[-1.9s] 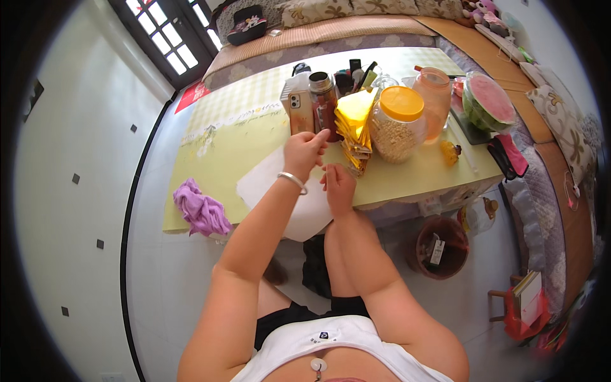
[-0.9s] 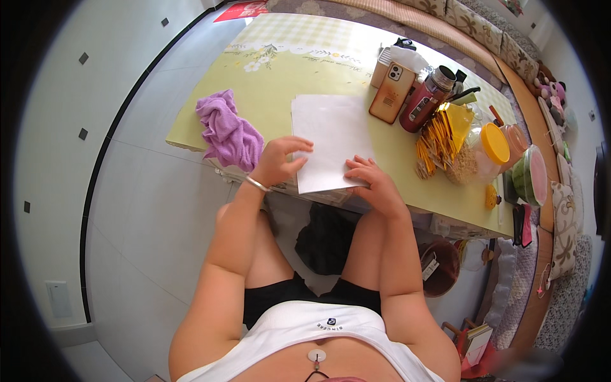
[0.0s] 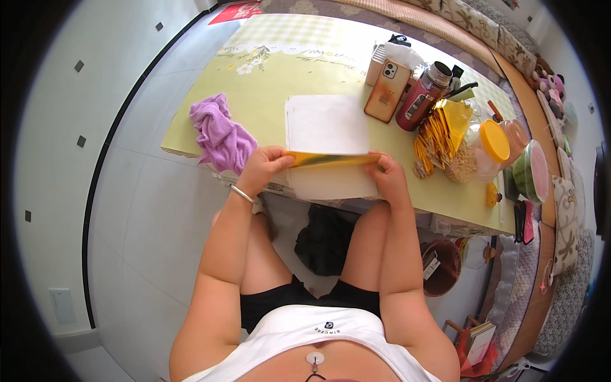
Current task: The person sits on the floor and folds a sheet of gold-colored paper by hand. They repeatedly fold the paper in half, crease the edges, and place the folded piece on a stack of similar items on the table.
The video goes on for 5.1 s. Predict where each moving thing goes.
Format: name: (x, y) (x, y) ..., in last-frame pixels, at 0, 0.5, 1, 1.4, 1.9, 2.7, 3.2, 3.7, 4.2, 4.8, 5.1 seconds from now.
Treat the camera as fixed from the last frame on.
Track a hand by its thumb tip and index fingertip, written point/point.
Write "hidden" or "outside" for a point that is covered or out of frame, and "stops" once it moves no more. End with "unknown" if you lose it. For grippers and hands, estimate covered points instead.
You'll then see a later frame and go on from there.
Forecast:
gold foil sheet with white back: (329, 164) (331, 144) (328, 151) (328, 152) (328, 153) (326, 154) (329, 155) (330, 153) (331, 157) (329, 165) (328, 171)
left hand: (293, 159)/(294, 161) (298, 149)/(290, 151) (295, 159)/(286, 165) (294, 161)/(287, 164) (331, 189)/(315, 154) (336, 203)/(332, 159) (295, 159)/(288, 141) (296, 144)/(293, 133) (294, 145)/(294, 143) (299, 148)/(296, 153) (298, 155)/(290, 158)
right hand: (365, 166)/(365, 157) (361, 146)/(368, 150) (359, 148)/(367, 157) (357, 149)/(366, 156) (358, 150)/(367, 156) (344, 153)/(353, 129) (368, 156)/(381, 144) (361, 151)/(375, 137) (362, 148)/(363, 140) (363, 156)/(363, 160) (363, 157)/(361, 164)

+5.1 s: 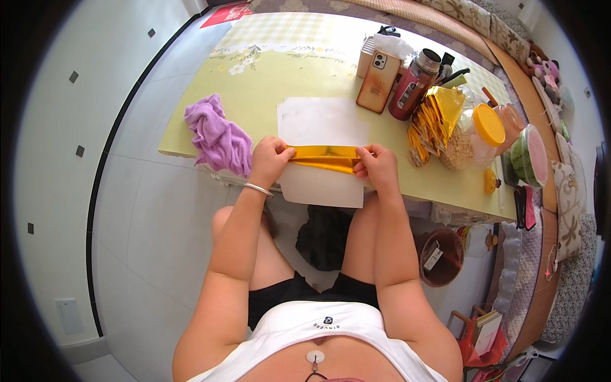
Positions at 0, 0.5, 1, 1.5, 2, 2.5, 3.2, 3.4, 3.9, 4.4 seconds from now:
left hand: (293, 150)/(285, 153) (291, 152)/(282, 155) (290, 152)/(282, 155) (288, 150)/(281, 154) (286, 152)/(279, 156) (287, 152)/(279, 156) (296, 154)/(295, 151) (300, 163)/(300, 158) (325, 203)/(321, 158) (314, 193)/(286, 154)
right hand: (357, 148)/(356, 155) (354, 152)/(357, 161) (349, 160)/(354, 171) (359, 154)/(359, 160) (355, 161)/(360, 169) (357, 161)/(364, 168) (355, 164)/(362, 169) (354, 163)/(361, 168) (327, 171)/(333, 149) (341, 187)/(355, 158)

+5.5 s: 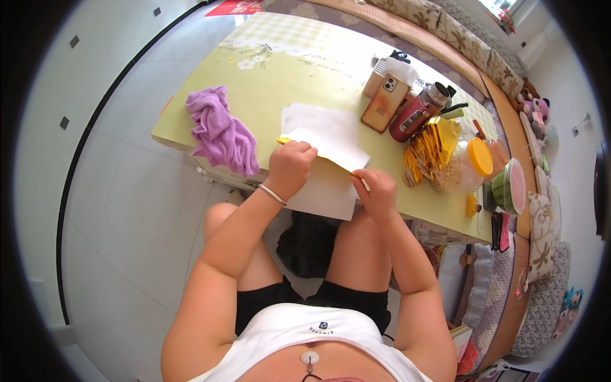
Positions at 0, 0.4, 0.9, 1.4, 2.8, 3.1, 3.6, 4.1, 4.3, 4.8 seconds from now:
gold foil sheet with white back: (327, 157) (319, 179) (334, 161) (333, 168) (329, 154) (328, 154) (328, 153) (329, 155) (331, 156) (327, 149)
left hand: (309, 157)/(311, 158) (306, 161)/(314, 164) (323, 209)/(321, 186) (313, 178)/(310, 173) (303, 150)/(296, 149) (303, 149)/(296, 149) (297, 143)/(292, 137) (322, 188)/(309, 144) (320, 188)/(307, 144) (330, 179)/(328, 168)
right hand: (354, 177)/(357, 172) (354, 182)/(360, 156) (351, 191)/(355, 192) (351, 181)/(355, 179) (350, 162)/(354, 149) (322, 181)/(331, 156) (320, 183)/(328, 157) (333, 184)/(345, 157) (354, 184)/(358, 163) (349, 182)/(349, 174)

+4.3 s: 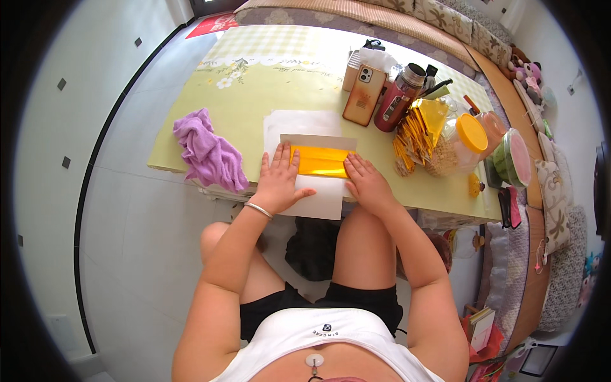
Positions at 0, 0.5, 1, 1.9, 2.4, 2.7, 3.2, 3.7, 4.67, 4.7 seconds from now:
gold foil sheet with white back: (319, 158) (314, 152) (304, 149) (302, 151) (317, 164) stops
left hand: (313, 190)/(294, 150) (321, 181)/(317, 170) (314, 166)/(307, 169) (292, 173)/(287, 171) (301, 193)/(307, 174) (290, 177)/(291, 171) (296, 162)/(289, 162) (297, 160)/(290, 160) (297, 158)/(297, 147) (298, 159)/(298, 148)
right hand: (347, 182)/(347, 160) (342, 181)/(341, 172) (327, 164)/(336, 168) (306, 208)/(303, 171) (335, 181)/(331, 175) (312, 183)/(321, 176) (315, 174)/(321, 169) (315, 174)/(309, 158) (342, 155)/(334, 128) (342, 153)/(334, 126)

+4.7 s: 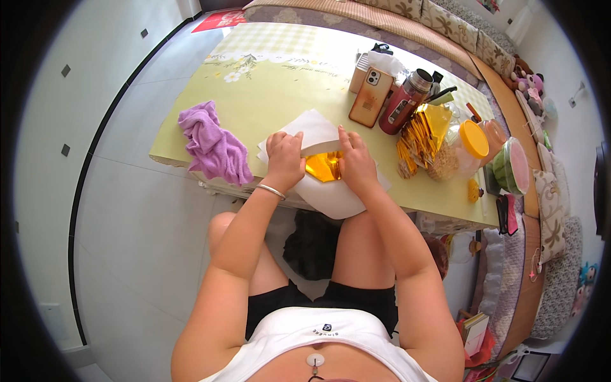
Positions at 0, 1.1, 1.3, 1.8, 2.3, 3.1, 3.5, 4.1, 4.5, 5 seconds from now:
gold foil sheet with white back: (323, 161) (325, 163) (324, 163) (324, 150) (318, 133) (313, 146) (318, 151) (317, 140) (322, 142) (332, 145)
left hand: (302, 157)/(303, 146) (302, 171)/(302, 160) (303, 168)/(300, 161) (299, 152)/(301, 151) (283, 136)/(284, 134) (277, 145)/(279, 142) (286, 149)/(289, 146) (280, 147)/(280, 146) (286, 153)/(287, 153) (290, 155)/(290, 153)
right hand: (346, 153)/(340, 127) (348, 170)/(351, 150) (350, 170)/(350, 150) (354, 155)/(352, 149) (351, 143)/(352, 141) (341, 154)/(343, 145) (339, 156)/(341, 148) (353, 146)/(345, 143) (356, 150)/(353, 141) (362, 151)/(360, 142)

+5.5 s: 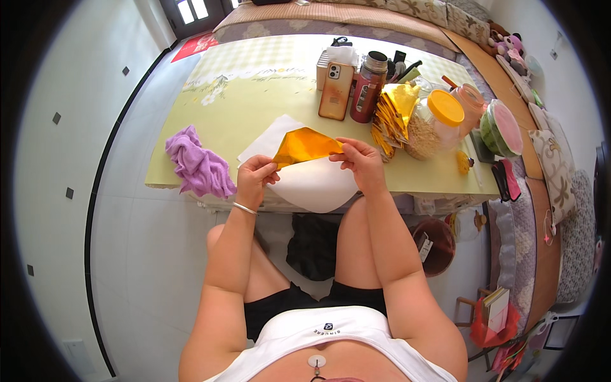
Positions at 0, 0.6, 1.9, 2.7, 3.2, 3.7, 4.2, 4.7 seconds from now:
gold foil sheet with white back: (306, 147) (303, 147) (374, 99) (407, 98) stops
stack of white-backed foil sheets: (304, 172) (304, 172) (304, 172) (304, 172) (298, 165) (296, 170) (278, 156) (275, 148)
second gold foil sheet with white back: hidden hidden (358, 178) (358, 178) (315, 166) (291, 172) (269, 165) (260, 154)
left hand: (272, 163)/(272, 162) (271, 165)/(272, 164) (333, 126)/(332, 123) (385, 116)/(375, 122) (288, 214)/(301, 178) (287, 191)/(302, 178) (268, 183)/(276, 172) (269, 183)/(266, 161)
right hand: (347, 142)/(337, 140) (345, 142)/(336, 140) (322, 162)/(320, 162) (331, 151)/(328, 149) (335, 163)/(335, 162) (336, 160)/(338, 159) (320, 192)/(315, 178) (321, 174)/(318, 167)

